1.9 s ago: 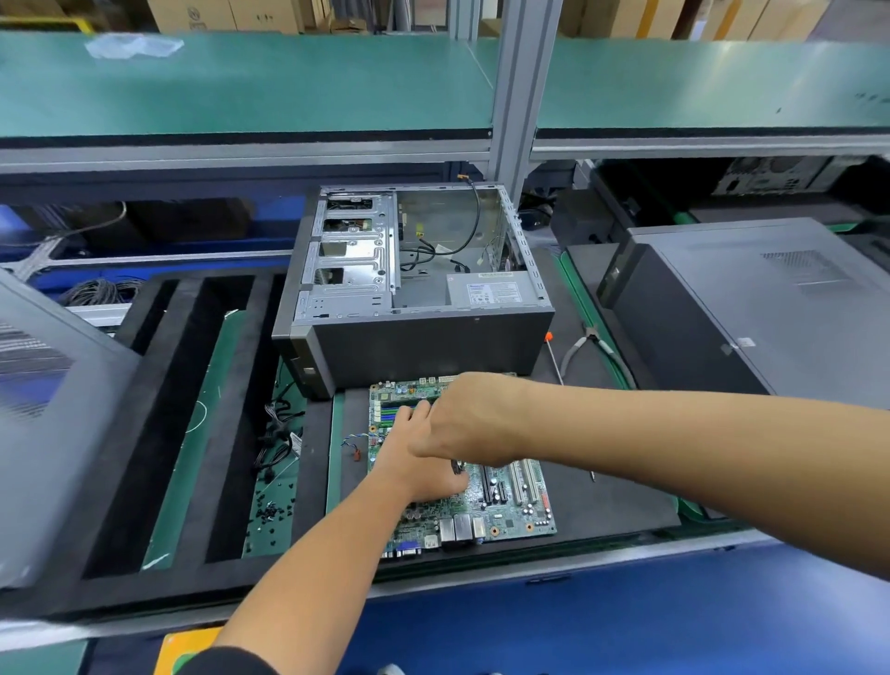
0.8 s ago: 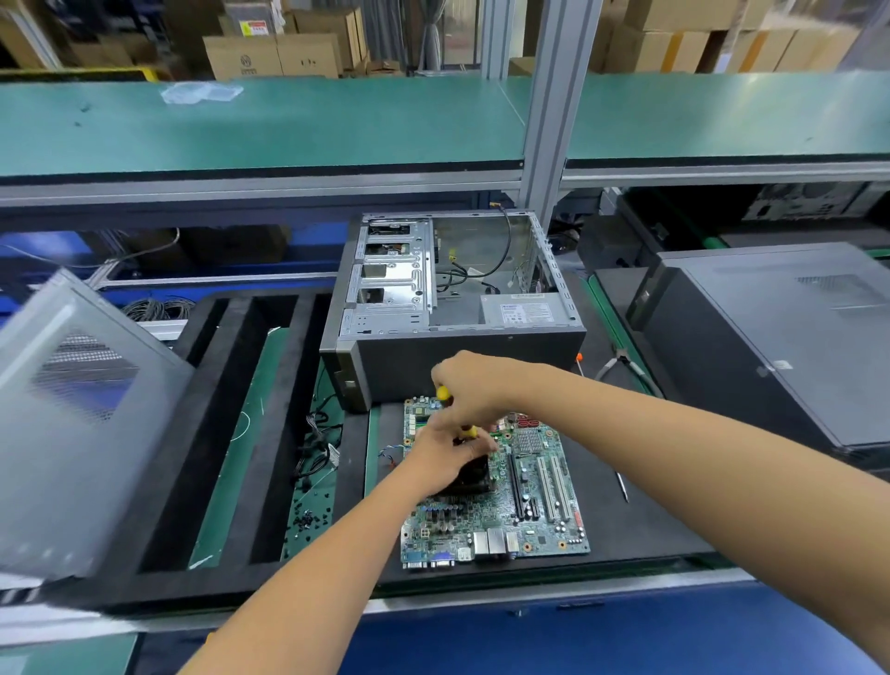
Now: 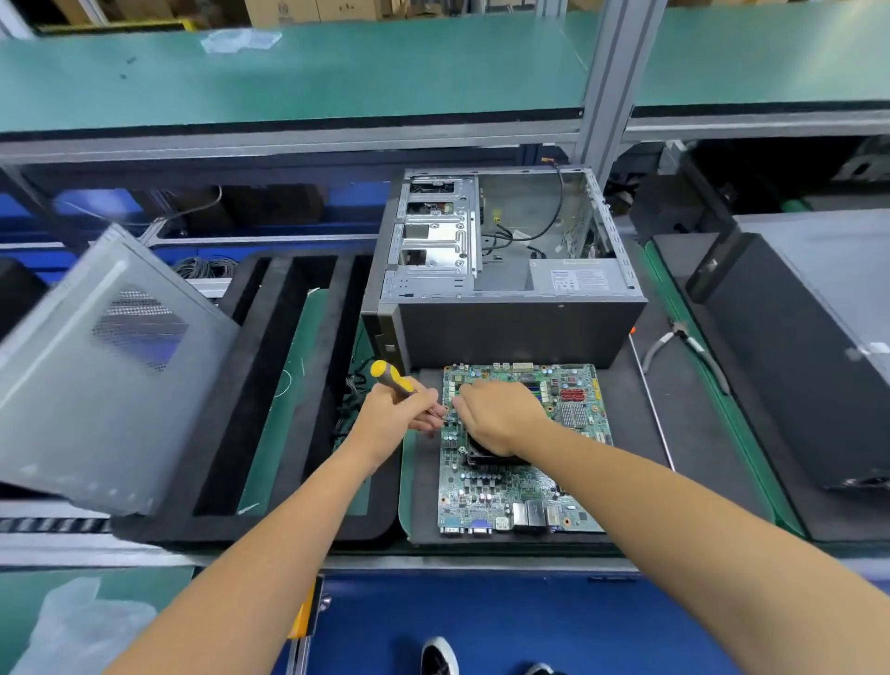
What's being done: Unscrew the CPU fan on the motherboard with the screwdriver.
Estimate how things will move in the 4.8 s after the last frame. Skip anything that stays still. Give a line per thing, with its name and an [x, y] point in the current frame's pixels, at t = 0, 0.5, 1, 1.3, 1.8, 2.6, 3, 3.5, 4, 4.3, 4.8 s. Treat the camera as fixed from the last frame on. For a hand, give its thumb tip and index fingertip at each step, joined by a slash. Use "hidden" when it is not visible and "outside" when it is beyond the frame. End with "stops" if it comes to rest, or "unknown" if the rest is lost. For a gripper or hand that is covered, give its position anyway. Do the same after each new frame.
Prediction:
yellow and grey screwdriver: [403, 385] [408, 400] [434, 393] [448, 401] [443, 400] [445, 398] [448, 396] [460, 421] [458, 425] [457, 427] [465, 438]
left hand: [432, 393]/[435, 411] [445, 408]/[433, 396] [451, 372]/[436, 383] [459, 385]/[443, 391] [454, 384]/[442, 390] [468, 392]/[440, 394] [471, 411]/[456, 402] [466, 383]/[452, 391] [472, 391]/[452, 400] [446, 388]/[442, 395] [466, 418]/[457, 405]

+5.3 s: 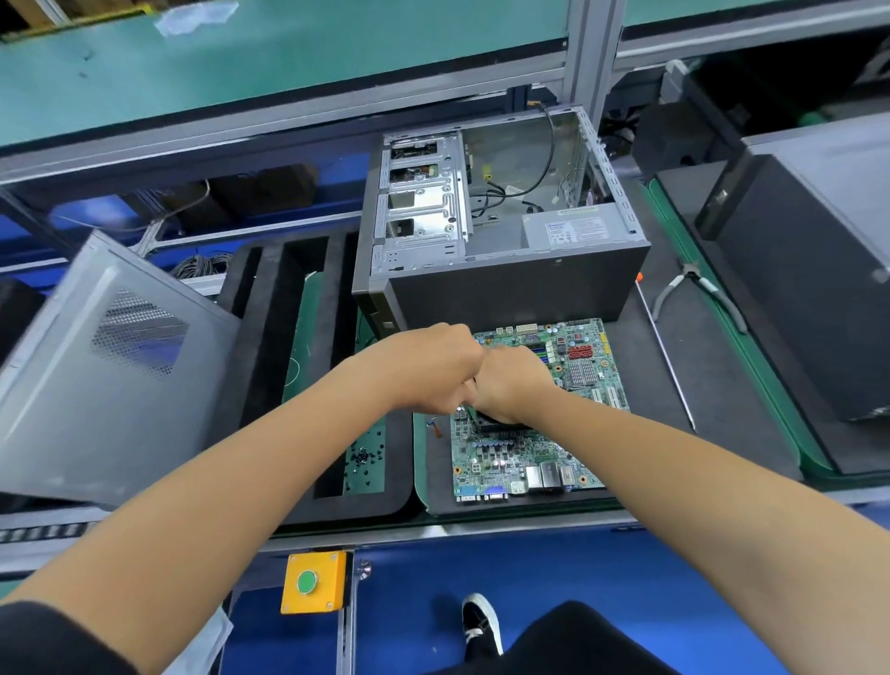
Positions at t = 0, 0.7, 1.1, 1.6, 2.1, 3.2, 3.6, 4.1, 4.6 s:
yellow and grey screwdriver: [467, 409] [464, 392] [466, 396] [468, 401] [470, 406] [474, 405] [466, 389] [475, 408] [461, 392]
left hand: [459, 382]/[436, 383] [452, 386]/[448, 377] [460, 360]/[456, 361] [491, 411]/[469, 394] [463, 377]/[451, 380] [477, 360]/[457, 365] [458, 381]/[463, 372] [479, 367]/[458, 369] [441, 378]/[459, 371]
right hand: [463, 368]/[485, 383] [464, 369]/[488, 385] [470, 371]/[486, 385] [480, 384]/[495, 391] [475, 373]/[494, 389] [472, 370]/[490, 384] [466, 367]/[484, 382] [479, 377]/[493, 388] [463, 366]/[489, 386]

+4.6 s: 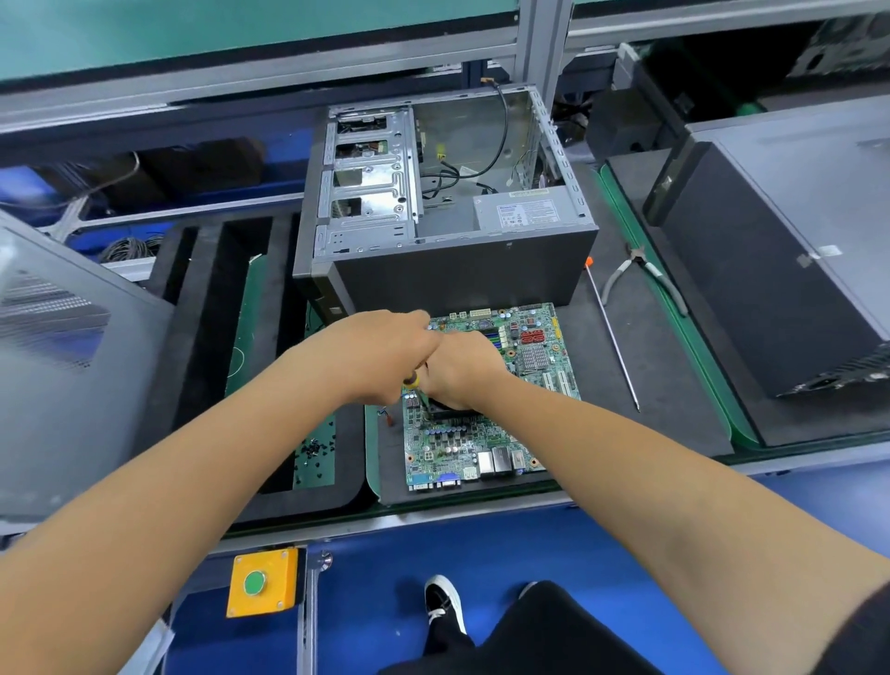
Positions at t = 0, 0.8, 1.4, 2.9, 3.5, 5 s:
left hand: [389, 366]/[407, 359] [416, 365]/[418, 358] [432, 337]/[399, 337] [393, 364]/[417, 368] [427, 365]/[401, 366] [424, 351]/[413, 352]

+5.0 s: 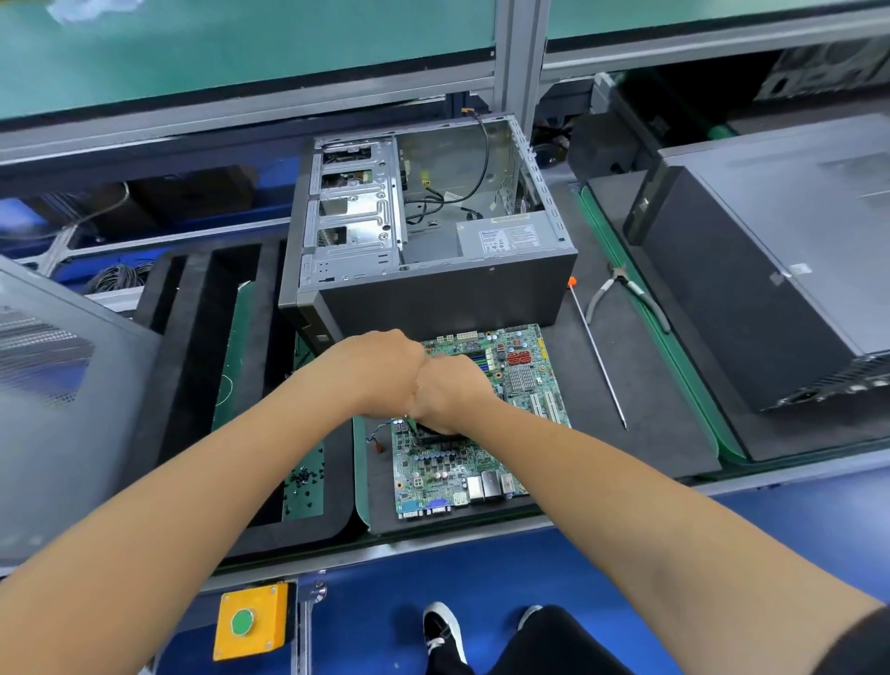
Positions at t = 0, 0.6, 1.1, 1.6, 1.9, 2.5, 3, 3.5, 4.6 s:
yellow and grey screwdriver: hidden [403, 405] hidden hidden hidden [400, 410] hidden hidden [404, 423]
left hand: [409, 379]/[397, 381] [386, 386]/[395, 393] [399, 380]/[403, 378] [385, 382]/[393, 393] [406, 379]/[391, 382] [379, 389]/[390, 398] [413, 389]/[395, 395] [382, 420]/[398, 410] [372, 412]/[392, 410]

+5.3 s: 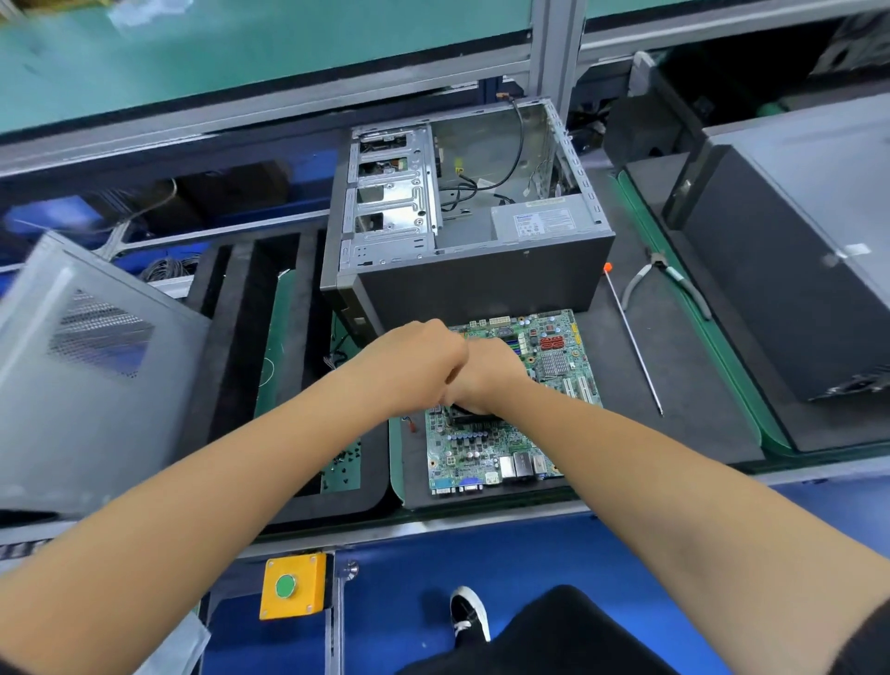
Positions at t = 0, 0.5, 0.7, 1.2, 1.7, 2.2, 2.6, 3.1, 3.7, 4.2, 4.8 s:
yellow and grey screwdriver: [440, 399] [440, 398] [439, 397] [436, 390] [434, 384] [435, 391] [436, 397] [382, 377] [427, 469] [424, 471] [441, 412]
black CPU fan with heatsink: [471, 413] [471, 413] [471, 413] [471, 413] [471, 413] [471, 413] [471, 413] [471, 413] [473, 408] [474, 405] [513, 368]
left hand: [434, 385]/[437, 375] [433, 365]/[421, 370] [448, 357]/[421, 360] [426, 370]/[430, 375] [420, 377]/[431, 361] [432, 346]/[420, 358] [418, 338]/[402, 356] [365, 328]/[346, 353] [448, 439]/[419, 415] [443, 433]/[421, 429] [452, 385]/[432, 371]
right hand: [443, 379]/[468, 384] [443, 367]/[461, 378] [444, 368]/[461, 377] [454, 371]/[470, 381] [439, 361]/[458, 374] [442, 362]/[459, 373] [439, 355]/[460, 376] [423, 364]/[449, 362] [465, 434]/[443, 360] [467, 429]/[449, 363] [496, 398]/[488, 331]

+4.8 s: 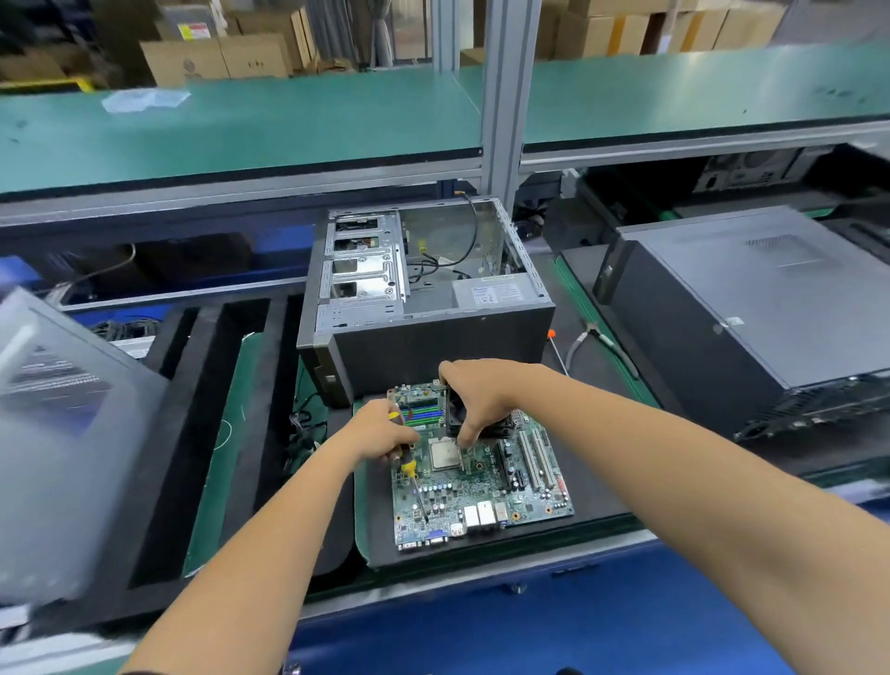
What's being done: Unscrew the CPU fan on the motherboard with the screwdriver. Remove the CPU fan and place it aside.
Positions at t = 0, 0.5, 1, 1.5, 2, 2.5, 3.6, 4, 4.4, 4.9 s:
black CPU fan with heatsink: [476, 415] [482, 412] [333, 433] [188, 451] [160, 438] [184, 438] [180, 385] [159, 339] [189, 315] [201, 318]
left hand: [418, 437]/[399, 424] [421, 419]/[406, 415] [287, 425]/[294, 417] [120, 448]/[166, 422] [185, 462]/[171, 402] [213, 440]/[199, 413] [230, 409]/[191, 392] [219, 356]/[174, 352] [240, 338]/[203, 337] [254, 342]/[214, 342]
right hand: [459, 446]/[451, 385] [461, 443]/[453, 383] [319, 462]/[309, 397] [231, 475]/[191, 427] [234, 446]/[169, 419] [259, 440]/[194, 410] [241, 387]/[219, 361] [225, 345]/[209, 321] [238, 318]/[236, 313] [248, 323]/[249, 317]

